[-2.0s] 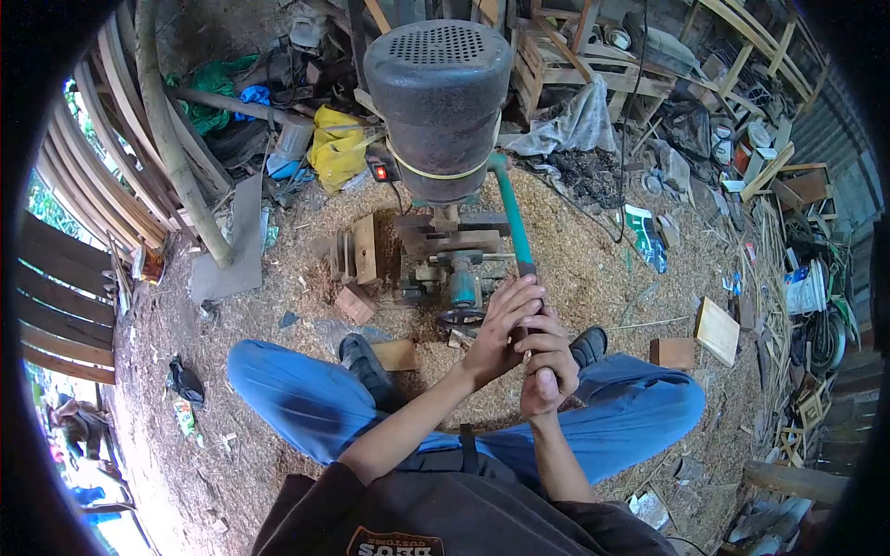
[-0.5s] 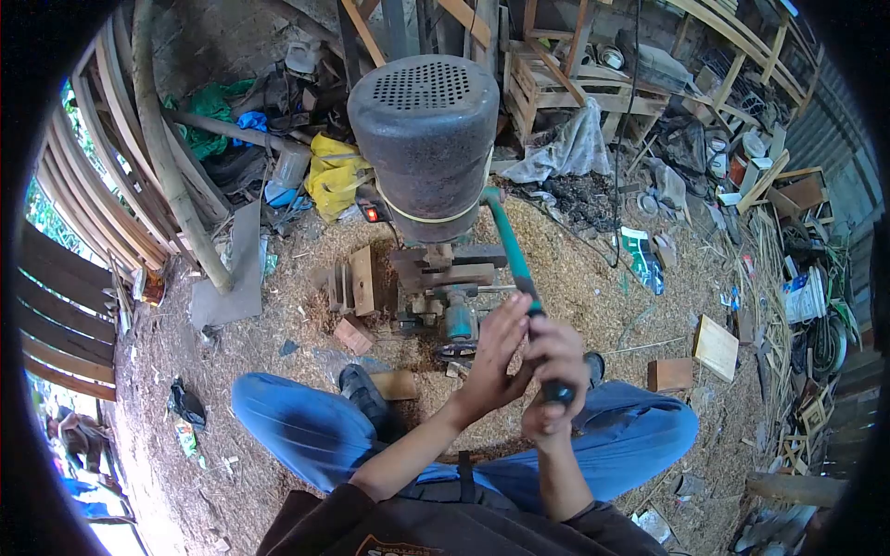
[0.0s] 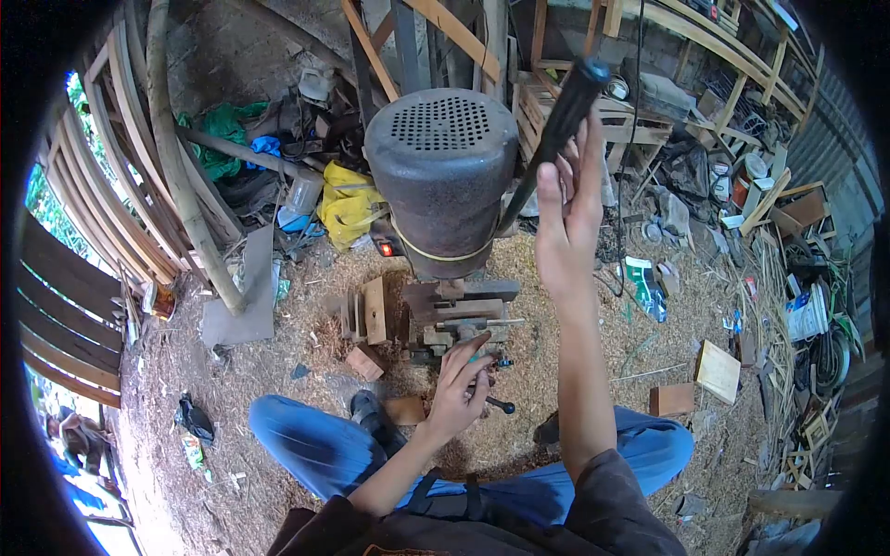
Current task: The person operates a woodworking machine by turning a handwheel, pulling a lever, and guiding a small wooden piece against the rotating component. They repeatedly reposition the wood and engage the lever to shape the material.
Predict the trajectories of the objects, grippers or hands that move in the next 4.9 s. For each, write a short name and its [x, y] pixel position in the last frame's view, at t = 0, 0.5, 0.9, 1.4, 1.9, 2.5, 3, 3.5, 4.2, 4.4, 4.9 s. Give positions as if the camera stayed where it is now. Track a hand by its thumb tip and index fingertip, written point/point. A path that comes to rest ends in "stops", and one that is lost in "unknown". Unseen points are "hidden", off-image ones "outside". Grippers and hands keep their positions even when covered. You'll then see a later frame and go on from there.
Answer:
long green lever with black grip: [552, 139] [517, 52] hidden hidden hidden hidden hidden hidden hidden hidden hidden
short metal handle with black ball knob: [498, 403] [498, 403] [487, 398] [480, 397] [480, 395] [477, 401] [477, 401] [477, 398] [479, 394] [481, 393] [474, 394]
left hand: [484, 374]/[492, 357] [474, 371]/[482, 354] [463, 384]/[466, 368] stops
right hand: [543, 165]/[592, 112] [549, 270]/[545, 255] [498, 401]/[503, 394] [487, 404]/[492, 403] [478, 399]/[488, 403] [478, 401]/[487, 405] [475, 400]/[489, 405] [473, 399]/[489, 403] [476, 400]/[487, 401] [478, 395]/[489, 398] [474, 401]/[489, 405]

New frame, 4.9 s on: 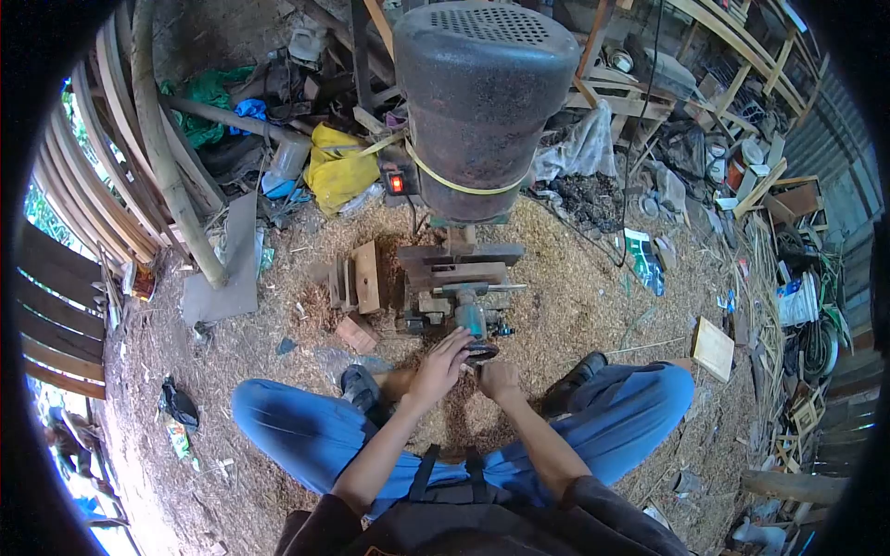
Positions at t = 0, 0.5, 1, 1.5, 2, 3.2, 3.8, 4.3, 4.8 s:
long green lever with black grip: hidden hidden hidden hidden hidden [599, 18] [659, 243] [614, 285] [571, 268]
short metal handle with black ball knob: [476, 366] [481, 367] [481, 366] [476, 365] [479, 365] [512, 376] [512, 376] [512, 376] hidden
left hand: [466, 353]/[470, 337] [466, 353]/[471, 337] [468, 349]/[472, 335] [464, 352]/[465, 339] [467, 353]/[468, 338] [595, 227]/[607, 191] [533, 330]/[541, 292] [542, 374]/[561, 330] [567, 368]/[594, 315]
right hand: [475, 373]/[491, 377] [490, 373]/[495, 378] [476, 366]/[493, 371] [477, 371]/[489, 376] [479, 374]/[491, 375] outside [643, 300]/[630, 301] [626, 380]/[602, 376] [626, 390]/[592, 386]

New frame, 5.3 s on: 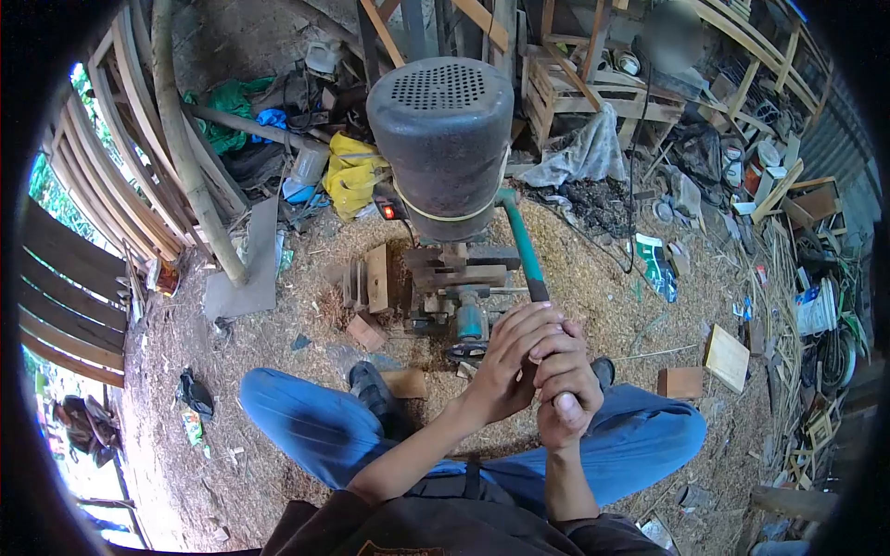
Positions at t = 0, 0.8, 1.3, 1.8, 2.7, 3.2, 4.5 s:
long green lever with black grip: [534, 277] [526, 295] [525, 299] [523, 302] [523, 301] [524, 300] [556, 79]
left hand: [544, 363]/[557, 324] [544, 387]/[544, 352] [543, 390]/[539, 360] [539, 388]/[537, 362] [540, 392]/[535, 365] [540, 393]/[536, 362] [434, 310]/[443, 279]
right hand: [562, 398]/[539, 394] [547, 414]/[527, 413] [542, 419]/[524, 414] [539, 420]/[521, 412] [535, 421]/[519, 410] [530, 426]/[521, 409] [554, 94]/[562, 64]

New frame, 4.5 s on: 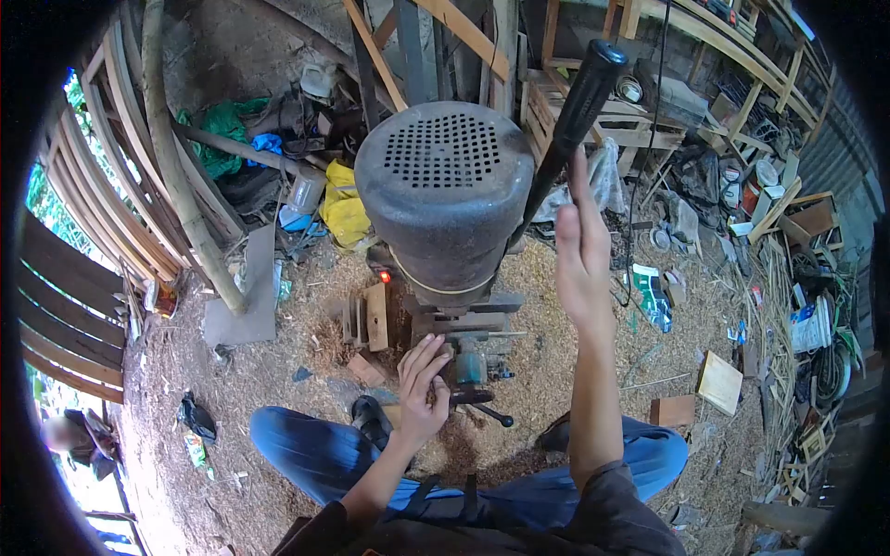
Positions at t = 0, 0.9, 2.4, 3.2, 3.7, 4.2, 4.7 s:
long green lever with black grip: [565, 142] [532, 118] [532, 118] [532, 118] [533, 145] [539, 338] [523, 344]
left hand: [437, 379]/[446, 354] [463, 401]/[468, 386] [470, 401]/[474, 385] [527, 354]/[542, 334] [514, 346]/[524, 321] [503, 405]/[517, 380] [524, 440]/[541, 423]
right hand: [568, 198]/[576, 146] [488, 415]/[498, 415] [500, 415]/[505, 405] [549, 106]/[572, 80] [608, 9]/[561, 38] [558, 454]/[552, 455] [532, 477]/[524, 478]

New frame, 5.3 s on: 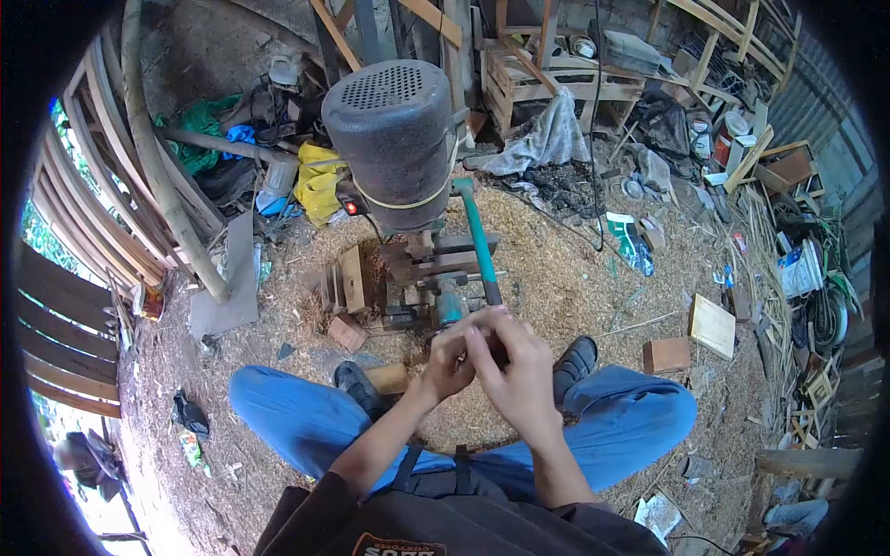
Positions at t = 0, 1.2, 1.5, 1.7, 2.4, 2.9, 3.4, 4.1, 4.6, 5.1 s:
long green lever with black grip: [487, 271] [484, 266] [483, 267] [482, 267] [483, 269] [482, 267] [502, 204] [443, 6] stops
left hand: [492, 348]/[499, 328] [493, 336]/[510, 324] [491, 337]/[512, 329] [489, 338]/[511, 330] [489, 349]/[511, 335] [489, 346]/[511, 333] [460, 345]/[467, 321] [445, 333]/[448, 313] [442, 338]/[448, 324] [439, 333]/[445, 320]
right hand: [471, 346]/[475, 334] [489, 346]/[492, 321] [490, 350]/[493, 326] [490, 354]/[492, 330] [486, 356]/[491, 331] [487, 355]/[491, 329] [532, 236]/[519, 191] [501, 263]/[497, 252] [487, 363]/[491, 362] [477, 366]/[485, 369]

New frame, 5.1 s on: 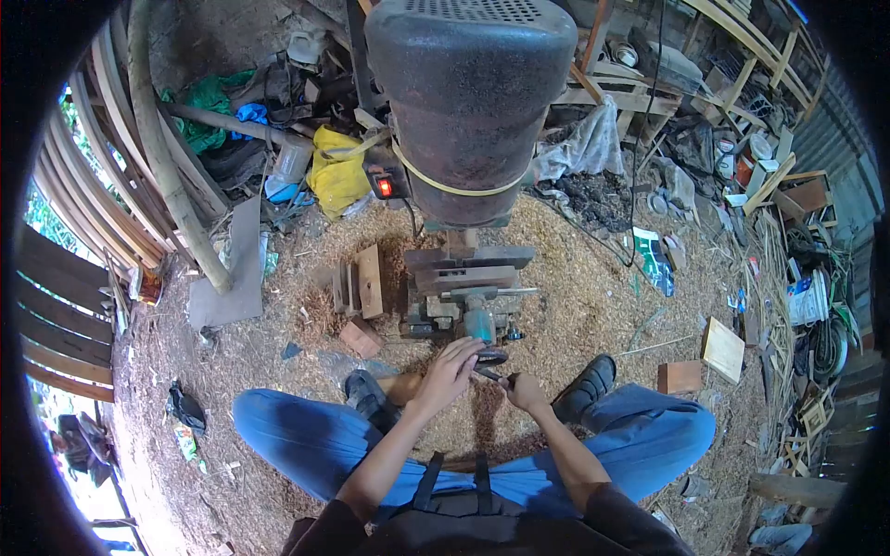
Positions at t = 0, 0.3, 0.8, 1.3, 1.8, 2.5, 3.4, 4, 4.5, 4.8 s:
long green lever with black grip: outside outside outside outside outside outside [572, 15] [779, 142] [680, 258] [606, 300]
left hand: [473, 357]/[480, 342] [475, 360]/[480, 345] [477, 356]/[482, 340] [478, 358]/[482, 344] [478, 359]/[482, 344] [495, 356]/[500, 334] [585, 218]/[600, 189] [571, 238]/[530, 160] [595, 326]/[603, 273] [592, 380]/[604, 333]
right hand: [499, 383]/[507, 386] [498, 380]/[506, 387] [499, 377]/[505, 376] [495, 379]/[504, 382] [493, 380]/[503, 384] [528, 326]/[533, 319] [552, 29]/[535, 37] [711, 64]/[656, 98] [660, 359]/[643, 364] [596, 444]/[589, 433]

